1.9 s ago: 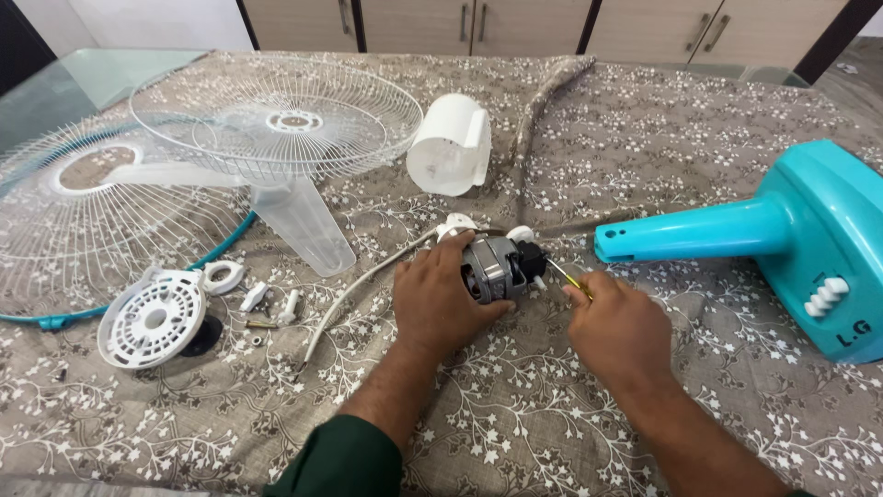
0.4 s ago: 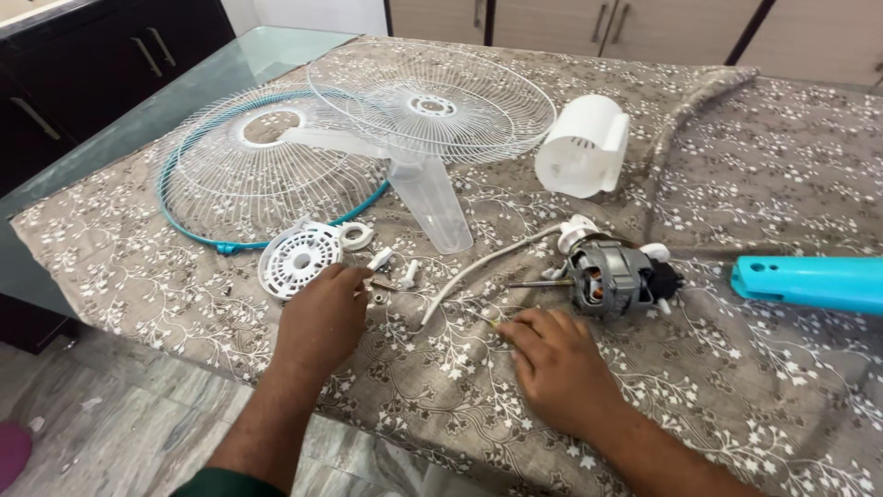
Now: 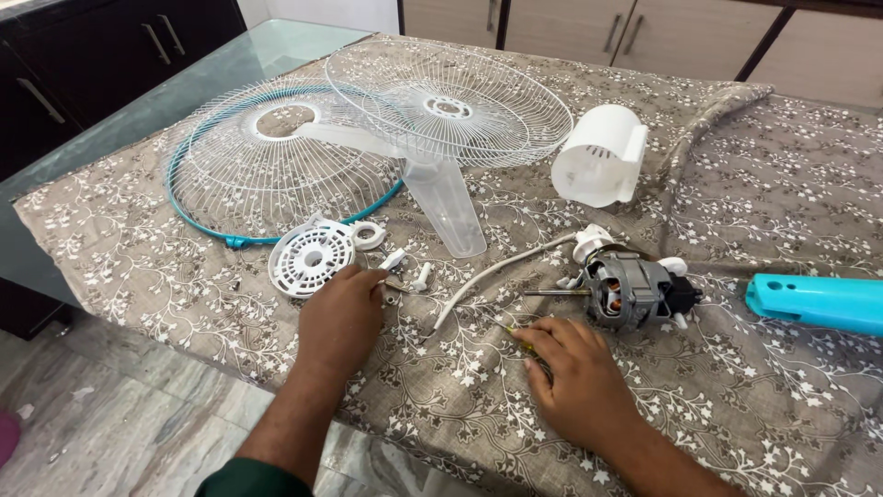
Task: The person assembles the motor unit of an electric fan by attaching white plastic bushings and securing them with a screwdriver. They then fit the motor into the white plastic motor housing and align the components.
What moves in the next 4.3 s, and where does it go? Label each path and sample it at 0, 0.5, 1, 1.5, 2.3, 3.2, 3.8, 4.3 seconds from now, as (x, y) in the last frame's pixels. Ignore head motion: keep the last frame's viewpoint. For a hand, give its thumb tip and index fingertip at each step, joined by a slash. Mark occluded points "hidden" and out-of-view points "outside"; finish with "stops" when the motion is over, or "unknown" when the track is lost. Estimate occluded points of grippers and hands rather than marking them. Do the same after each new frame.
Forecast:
round white slotted motor cover plate: (312, 258) (312, 258) (312, 258) (314, 251) (293, 257) (396, 297) stops
white plastic ring nut: (367, 235) (367, 235) (367, 235) (367, 235) (367, 235) (367, 235) (383, 240) (410, 250)
left hand: (379, 290)/(386, 276) (380, 283)/(393, 265) (397, 268)/(393, 270) (318, 281)/(312, 249) (280, 295)/(283, 261) (270, 279)/(234, 256) (384, 260)/(377, 243) (334, 234)/(348, 230)
right hand: (528, 365)/(521, 334) (532, 363)/(523, 336) (531, 365)/(523, 335) (518, 370)/(512, 321) (481, 384)/(484, 325) (481, 373)/(492, 317) (482, 367)/(492, 314) (483, 371)/(493, 322)

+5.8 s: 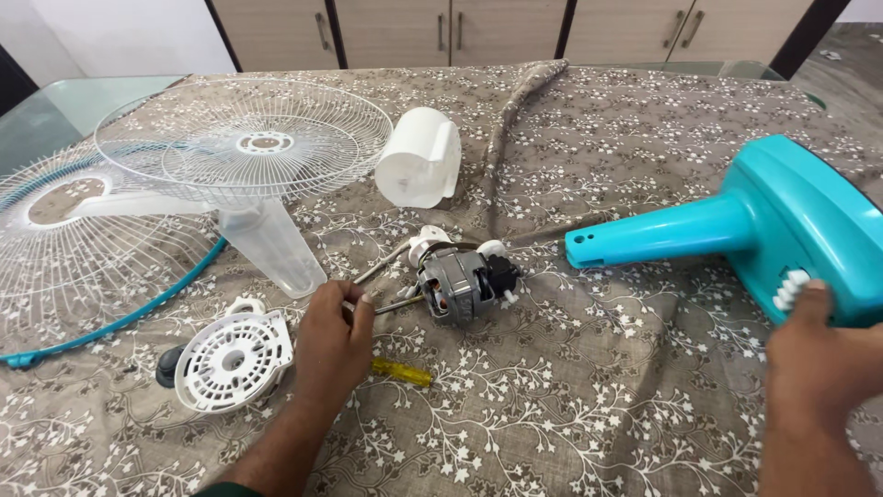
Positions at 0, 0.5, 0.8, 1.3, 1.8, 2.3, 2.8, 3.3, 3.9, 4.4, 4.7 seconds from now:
grey metal fan motor: (462, 286) (462, 286) (462, 286) (462, 286) (462, 286) (461, 283) (453, 278) (453, 277) (456, 278) (442, 269) (429, 262)
yellow-handled screwdriver: (389, 369) (389, 369) (389, 369) (389, 369) (389, 369) (389, 369) (389, 369) (389, 369) (389, 369) (389, 369) (412, 368)
teal fan base with black underside: (786, 232) (780, 206) (760, 207) stops
left hand: (369, 298)/(358, 300) (380, 305)/(371, 304) (378, 304)/(369, 303) (433, 329)/(436, 335) (479, 351)/(487, 364) (469, 337)/(406, 270) (469, 328)/(409, 289) (469, 326)/(406, 306) (471, 328)/(407, 309) (450, 305)/(399, 304) (433, 293)/(394, 302)
right hand: (796, 288)/(848, 289) (717, 244)/(742, 246) (744, 254)/(771, 259) (488, 367)/(489, 351) (494, 370)/(492, 358) (509, 314)/(509, 314) (506, 309)/(504, 304) (506, 300)/(507, 293) (503, 290)/(512, 302) (461, 357)/(473, 334) (422, 399)/(409, 369)

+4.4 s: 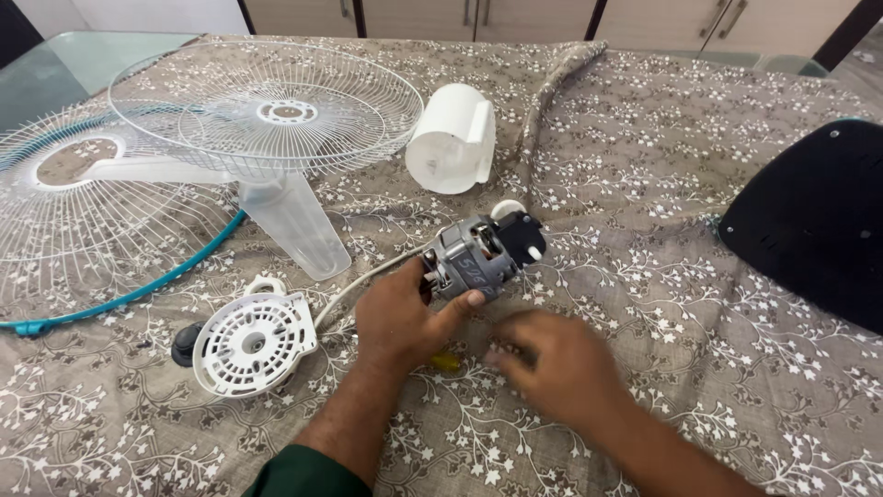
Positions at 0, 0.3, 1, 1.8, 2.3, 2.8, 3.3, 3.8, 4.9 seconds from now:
grey metal fan motor: (475, 261) (461, 252) (481, 266) (477, 272) (479, 270) (479, 272) stops
yellow-handled screwdriver: (441, 360) (427, 362) (579, 314) (553, 343) (552, 339) (553, 337) (554, 318) (554, 332) (560, 341)
left hand: (483, 300)/(426, 294) (466, 286)/(421, 291) (491, 313)/(428, 288) (491, 317)/(428, 292) (495, 319)/(426, 287) (493, 319)/(429, 296) (494, 323)/(430, 296) (496, 326)/(430, 297) (497, 331)/(428, 285)
right hand: (489, 355)/(502, 332) (446, 395)/(434, 362) (584, 328)/(597, 321) (550, 360)/(553, 356) (549, 358)/(554, 352) (555, 353)/(556, 348) (562, 337)/(572, 346) (562, 326)/(549, 345) (562, 323)/(555, 336)

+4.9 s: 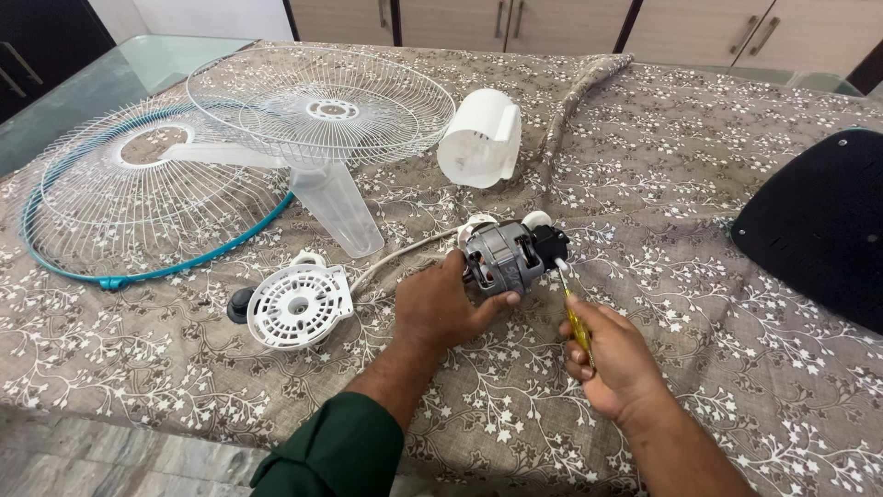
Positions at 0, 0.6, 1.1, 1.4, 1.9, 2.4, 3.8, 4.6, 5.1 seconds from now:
yellow-handled screwdriver: (575, 319) (564, 307) (567, 312) (565, 305) (567, 310) (569, 311) (570, 310) (569, 311) (563, 297)
right hand: (578, 304)/(571, 317) (565, 318)/(561, 324) (567, 320)/(566, 330) (566, 318)/(560, 325) (567, 312)/(570, 322) (563, 309)/(565, 317) (571, 304)/(566, 315) (580, 297)/(559, 310) (565, 314)/(561, 302)

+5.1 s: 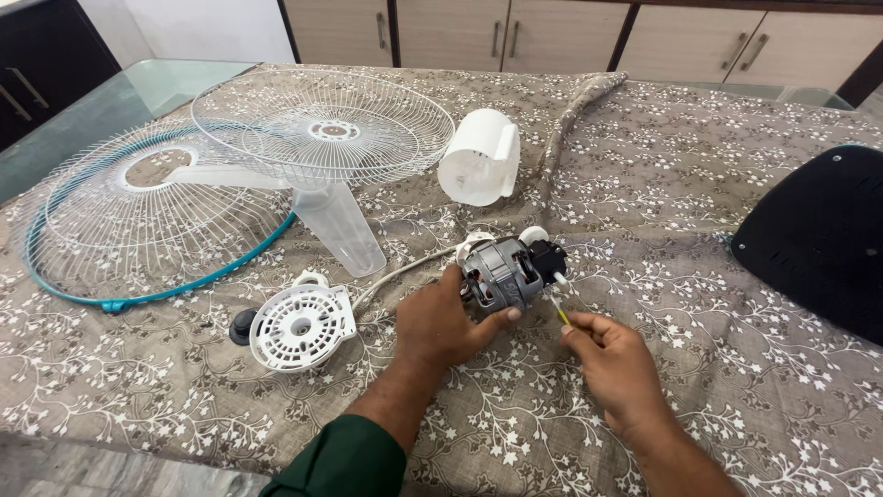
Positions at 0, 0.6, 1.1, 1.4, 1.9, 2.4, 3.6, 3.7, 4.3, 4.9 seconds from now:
yellow-handled screwdriver: (564, 318) (567, 318) (568, 318) (576, 335) (573, 327) (570, 334) (572, 314) (574, 312) (572, 328) (593, 309)
left hand: (519, 321)/(454, 281) (519, 322)/(455, 280) (520, 321)/(456, 268) (520, 322)/(453, 263) (521, 325)/(458, 263) (521, 328)/(458, 268) (518, 323)/(454, 268) (518, 324)/(455, 263) (519, 326)/(459, 271) (522, 339)/(462, 271)
right hand: (566, 335)/(562, 322) (566, 327)/(564, 318) (574, 320)/(557, 324) (582, 314)/(571, 328) (581, 317)/(571, 327) (564, 325)/(561, 328) (572, 331)/(574, 324) (572, 323)/(574, 313) (580, 320)/(573, 328) (600, 326)/(595, 317)

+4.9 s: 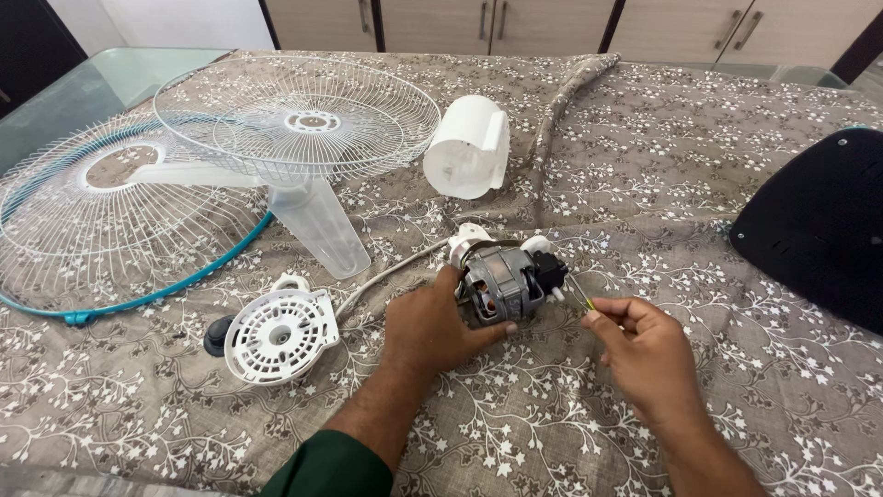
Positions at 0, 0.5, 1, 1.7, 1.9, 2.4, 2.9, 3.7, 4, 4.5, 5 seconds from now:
grey metal fan motor: (504, 283) (503, 283) (502, 284) (504, 283) (509, 285) (507, 275) (558, 263) (654, 228) (628, 233) (620, 234) (608, 252)
yellow-handled screwdriver: (589, 305) (585, 296) (585, 296) (642, 308) (680, 328) stops
white cylindrical motor housing: (466, 148) (466, 148) (466, 148) (466, 148) (466, 148) (466, 148) (466, 148) (466, 148) (466, 148) (476, 157) (481, 217)
left hand: (516, 339)/(452, 268) (513, 336)/(451, 264) (512, 339)/(451, 260) (512, 326)/(459, 276) (464, 278)/(444, 296) (482, 327)/(475, 333) (438, 266)/(413, 251) (472, 266)/(453, 265) (455, 212)/(456, 190) (469, 176)/(450, 130) (465, 248)/(484, 207)
right hand: (596, 322)/(591, 312) (585, 308)/(590, 295) (592, 302)/(584, 311) (612, 313)/(637, 287) (527, 330)/(579, 268) (493, 326)/(532, 221) (542, 289)/(569, 224) (714, 215)/(617, 200) (684, 216)/(614, 204) (672, 225)/(606, 207) (611, 275)/(596, 218)

